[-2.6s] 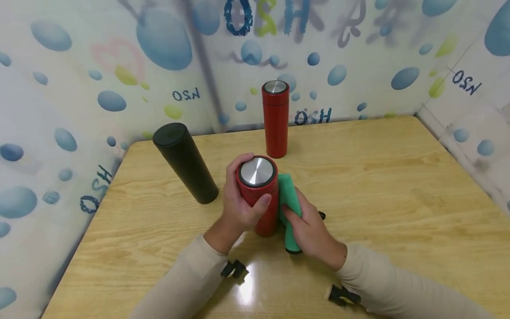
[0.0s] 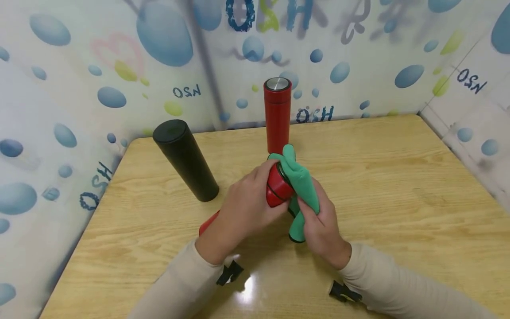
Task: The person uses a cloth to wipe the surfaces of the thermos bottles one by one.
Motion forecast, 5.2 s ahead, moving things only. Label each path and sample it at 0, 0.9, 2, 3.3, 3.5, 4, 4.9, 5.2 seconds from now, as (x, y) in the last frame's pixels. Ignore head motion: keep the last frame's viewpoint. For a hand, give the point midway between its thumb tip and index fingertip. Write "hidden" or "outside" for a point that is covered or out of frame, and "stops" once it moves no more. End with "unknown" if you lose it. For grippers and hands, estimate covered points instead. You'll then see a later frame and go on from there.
red thermos bottle with silver cap: (251, 202) (265, 190) (268, 203) (171, 197) (161, 191) (161, 181) stops
green cloth with black trim: (301, 186) (299, 200) (293, 226) (278, 209) (277, 209) (278, 208) (279, 206) (285, 209)
left hand: (280, 182) (277, 171) (273, 182) (157, 174) (142, 168) (143, 154) (136, 188) (238, 165)
right hand: (294, 183) (291, 185) (274, 195) (275, 197) (274, 197) (276, 195) (283, 191) (291, 185)

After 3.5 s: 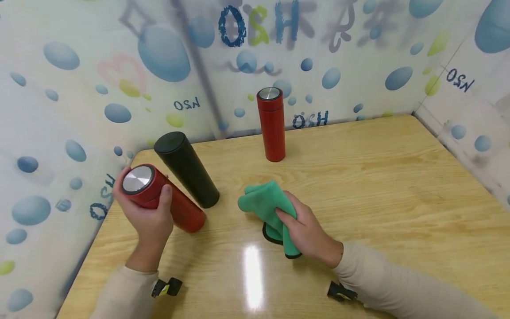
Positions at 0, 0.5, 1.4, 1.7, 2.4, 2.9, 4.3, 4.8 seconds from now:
red thermos bottle with silver cap: (273, 125) (273, 125) (273, 125) (273, 125) (272, 126) (271, 127) (254, 197) (256, 198)
green cloth with black trim: (271, 211) (272, 210) (272, 208) (278, 211) (307, 210) (307, 209) (287, 188) (288, 195)
left hand: (144, 177) (145, 164) (137, 194) (230, 170) (266, 111) (265, 106) (250, 177) (249, 179)
right hand: (268, 200) (270, 198) (276, 194) (283, 188) (310, 188) (311, 187) (283, 171) (281, 180)

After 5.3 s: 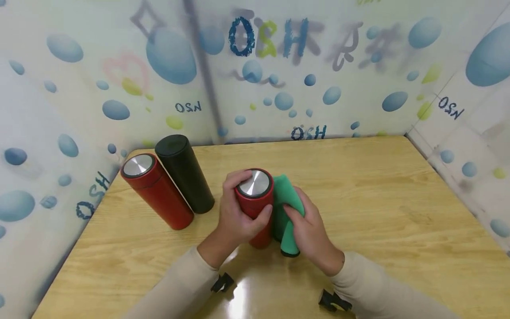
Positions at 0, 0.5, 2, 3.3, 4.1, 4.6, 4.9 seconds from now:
green cloth with black trim: (287, 208) (296, 189) (284, 211) (285, 213) (283, 213) stops
right hand: (278, 193) (297, 179) (271, 199) (271, 201) (269, 201) stops

